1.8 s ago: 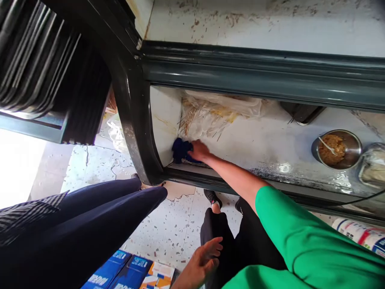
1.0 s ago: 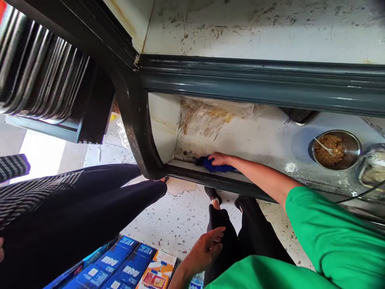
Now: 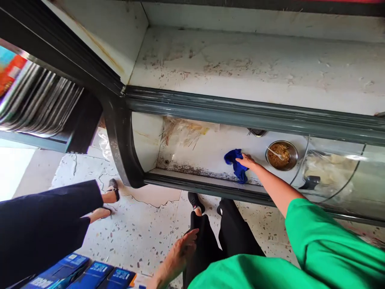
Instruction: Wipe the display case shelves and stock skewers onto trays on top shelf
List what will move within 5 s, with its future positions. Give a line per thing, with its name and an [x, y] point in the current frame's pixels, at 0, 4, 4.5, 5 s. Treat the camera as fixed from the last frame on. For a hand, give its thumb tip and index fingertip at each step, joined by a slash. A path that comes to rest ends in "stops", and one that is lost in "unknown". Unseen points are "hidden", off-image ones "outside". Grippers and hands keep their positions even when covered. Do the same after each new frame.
blue cleaning cloth: [237, 164] hidden outside outside

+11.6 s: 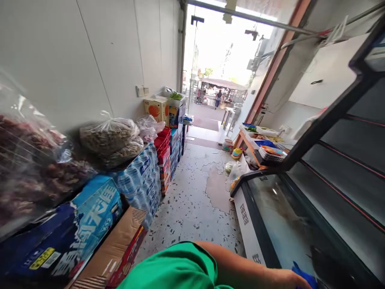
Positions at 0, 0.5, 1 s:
blue cleaning cloth: [304, 277] [246, 187] [271, 172]
left hand: [316, 275]/[308, 272] [250, 183]/[248, 184] [274, 162]/[271, 167]

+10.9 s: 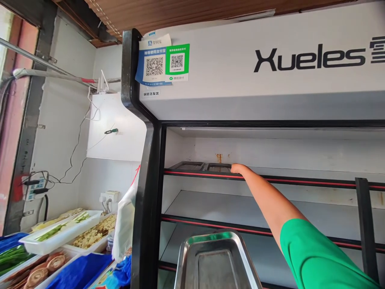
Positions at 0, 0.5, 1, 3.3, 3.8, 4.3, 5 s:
rectangular steel tray: hidden [216, 281] outside [257, 169] [260, 168] stops
rectangular steel tray: hidden hidden hidden hidden hidden [327, 275] [358, 261]
right hand: [231, 174]/[233, 175] [231, 239]/[247, 250] [306, 263]/[331, 273] [270, 171]/[276, 172] [285, 182]/[289, 188] [323, 239]/[345, 251] [369, 233]/[383, 246]

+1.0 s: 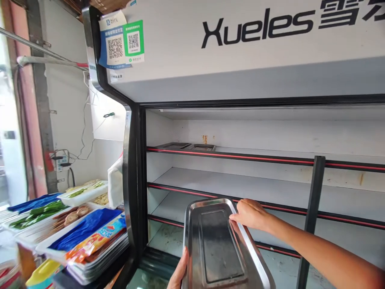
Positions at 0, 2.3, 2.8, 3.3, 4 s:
stack of steel trays: [221, 253] hidden hidden [245, 235] [257, 267]
rectangular steel tray: [223, 245] [231, 149] stops
rectangular steel tray: hidden hidden hidden [243, 222] [269, 215]
right hand: [234, 215]/[246, 221] [243, 151]/[247, 152] [239, 159]/[244, 164] [255, 201]/[267, 210] [284, 197]/[293, 206]

